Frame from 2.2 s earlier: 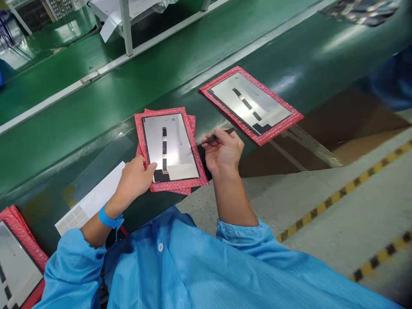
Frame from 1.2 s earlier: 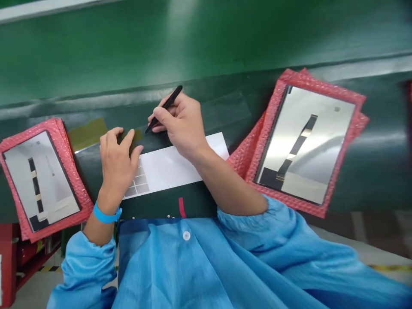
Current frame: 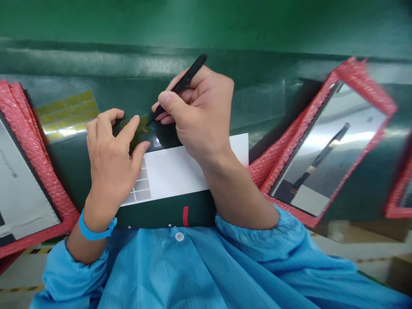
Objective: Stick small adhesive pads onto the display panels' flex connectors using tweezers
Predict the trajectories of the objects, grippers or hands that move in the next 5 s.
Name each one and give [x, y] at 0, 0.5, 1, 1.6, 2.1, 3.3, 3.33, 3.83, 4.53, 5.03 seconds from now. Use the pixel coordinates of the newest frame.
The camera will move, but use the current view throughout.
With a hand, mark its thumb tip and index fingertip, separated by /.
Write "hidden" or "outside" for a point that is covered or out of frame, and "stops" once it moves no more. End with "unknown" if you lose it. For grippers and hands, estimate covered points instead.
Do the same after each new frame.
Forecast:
black tweezers: [177, 89] [362, 90] outside outside outside outside outside outside outside outside
yellow tape piece: [144, 128] [224, 135] [330, 173] [335, 176] [340, 177] [304, 172] [304, 172] [297, 169] [321, 175] [310, 182]
left hand: [143, 143]/[139, 121] [141, 130]/[141, 104] [309, 182]/[331, 171] [295, 180]/[327, 170] [291, 181]/[325, 168] [297, 184]/[318, 174] [296, 184]/[318, 174] [292, 194]/[326, 175] [309, 202]/[326, 175] [299, 193]/[319, 172]
right hand: [147, 84]/[165, 99] [394, 57]/[324, 92] outside outside [409, 161]/outside outside outside outside outside [411, 164]/outside

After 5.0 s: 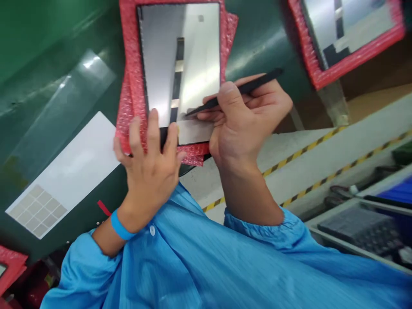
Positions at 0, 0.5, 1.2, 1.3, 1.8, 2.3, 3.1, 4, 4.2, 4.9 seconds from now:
black tweezers: [234, 93] [149, 136] [53, 204] [53, 203] [54, 204] [49, 206] [231, 75] [215, 86] stops
yellow tape piece: [177, 139] [173, 149] [173, 149] [173, 149] [173, 149] [173, 149] [173, 149] hidden hidden hidden
grey adhesive pad: hidden [76, 216] [76, 216] [76, 216] [75, 217] [64, 227] [184, 121] [180, 132] stops
left hand: [176, 153]/[177, 128] [138, 204]/[139, 186] [81, 218]/[66, 201] [82, 218]/[66, 200] [83, 218]/[67, 199] [80, 218]/[57, 201] [163, 154]/[167, 132] [165, 156]/[171, 133] stops
right hand: [219, 86]/[230, 93] [128, 123]/[141, 134] [41, 217]/[61, 203] [42, 217]/[61, 203] [43, 220]/[62, 204] [27, 219]/[59, 201] [213, 65]/[216, 85] [191, 88]/[199, 94] [189, 91]/[197, 95] [189, 93]/[195, 97]

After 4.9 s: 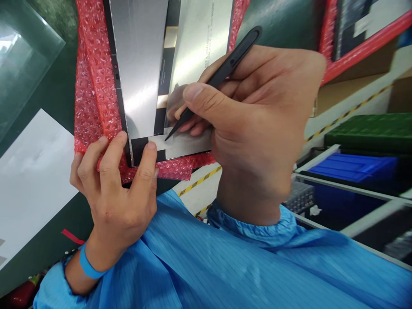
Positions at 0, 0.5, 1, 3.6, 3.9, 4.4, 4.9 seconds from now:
black tweezers: [213, 83] [216, 81] [231, 75] [10, 164] outside outside outside
silver display panel with flex cable: [169, 53] [169, 53] [169, 53] outside outside stops
pink bubble wrap sleeve: [102, 64] [102, 64] [102, 64] outside outside stops
grey adhesive pad: [160, 142] [157, 142] [148, 142] outside outside stops
left hand: [146, 171]/[153, 145] [144, 170]/[151, 146] [172, 168]/[164, 135] outside outside outside outside
right hand: [176, 89]/[185, 99] [175, 77]/[198, 101] [198, 68]/[214, 80] [8, 158]/outside outside outside outside

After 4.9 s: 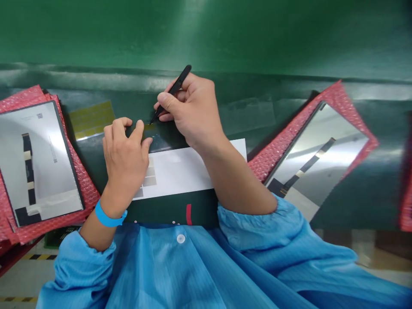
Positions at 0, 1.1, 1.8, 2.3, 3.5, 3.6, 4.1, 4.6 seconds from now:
black tweezers: [171, 94] [165, 89] [237, 70] outside outside outside outside outside
yellow tape piece: [149, 127] [151, 125] [197, 116] [382, 157] [359, 180] [356, 180] [351, 179] [331, 179]
left hand: [145, 140]/[141, 123] [146, 139]/[143, 122] [141, 133]/[136, 119] [174, 121]/[163, 111] [282, 190]/[305, 178] [282, 190]/[305, 178] [279, 190]/[304, 177] [286, 196]/[311, 176]
right hand: [149, 94]/[163, 95] [140, 94]/[158, 96] [236, 43]/[220, 74] outside outside/[403, 172] [406, 153]/[397, 172] [391, 156]/[404, 174] [391, 160]/[411, 175]

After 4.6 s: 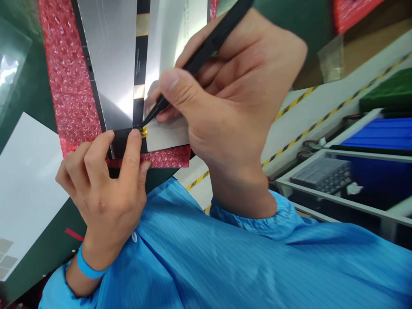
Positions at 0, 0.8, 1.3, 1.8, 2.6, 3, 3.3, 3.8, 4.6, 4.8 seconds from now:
black tweezers: [198, 60] [222, 51] [197, 80] outside outside outside [42, 137] [166, 85] [178, 81] [178, 81]
yellow tape piece: [143, 132] [142, 135] [135, 146] [134, 157] [134, 157] [134, 157] [134, 157] hidden hidden hidden
grey adhesive pad: hidden hidden hidden [22, 242] [30, 248] outside [59, 177] [128, 140] [134, 137] [134, 136]
left hand: [142, 165]/[139, 132] [149, 171]/[137, 133] [147, 172]/[126, 141] [39, 249]/outside [47, 243]/[4, 241] [39, 245]/outside [19, 247]/outside [114, 157]/[105, 138] [115, 159]/[108, 135] [115, 161]/[112, 135]
right hand: [158, 68]/[183, 79] [180, 42]/[208, 63] [181, 68]/[200, 78] outside outside outside unknown

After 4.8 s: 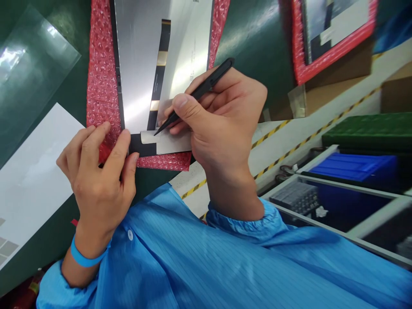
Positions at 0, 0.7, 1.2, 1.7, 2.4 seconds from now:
black tweezers: [194, 97] [214, 88] [217, 91] [169, 84] [182, 93]
left hand: [130, 156]/[131, 133] [146, 164]/[154, 140] [160, 167]/[154, 134] [139, 170]/[135, 144] [138, 165]/[134, 138]
right hand: [165, 90]/[181, 103] [186, 80]/[203, 92] [197, 89]/[211, 92] [137, 96]/[162, 92] [157, 90]/[172, 97]

